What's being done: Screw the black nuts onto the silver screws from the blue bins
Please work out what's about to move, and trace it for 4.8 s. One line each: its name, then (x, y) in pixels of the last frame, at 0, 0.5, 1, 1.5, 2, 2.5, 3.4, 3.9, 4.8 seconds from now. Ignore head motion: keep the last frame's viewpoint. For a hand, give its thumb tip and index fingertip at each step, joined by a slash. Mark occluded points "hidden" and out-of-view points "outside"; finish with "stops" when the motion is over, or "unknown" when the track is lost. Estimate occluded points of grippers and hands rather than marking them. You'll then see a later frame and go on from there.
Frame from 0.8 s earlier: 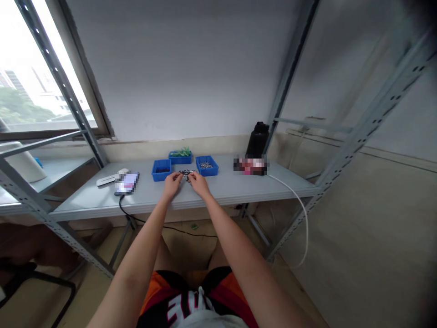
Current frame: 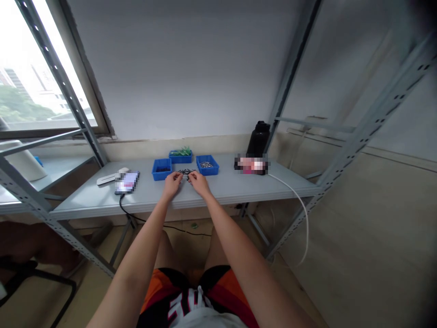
right hand: (189, 175)/(187, 177) (187, 177)/(185, 179) (186, 178)/(184, 181) (185, 181)/(183, 186) (187, 178)/(185, 180) (189, 177)/(187, 181) stops

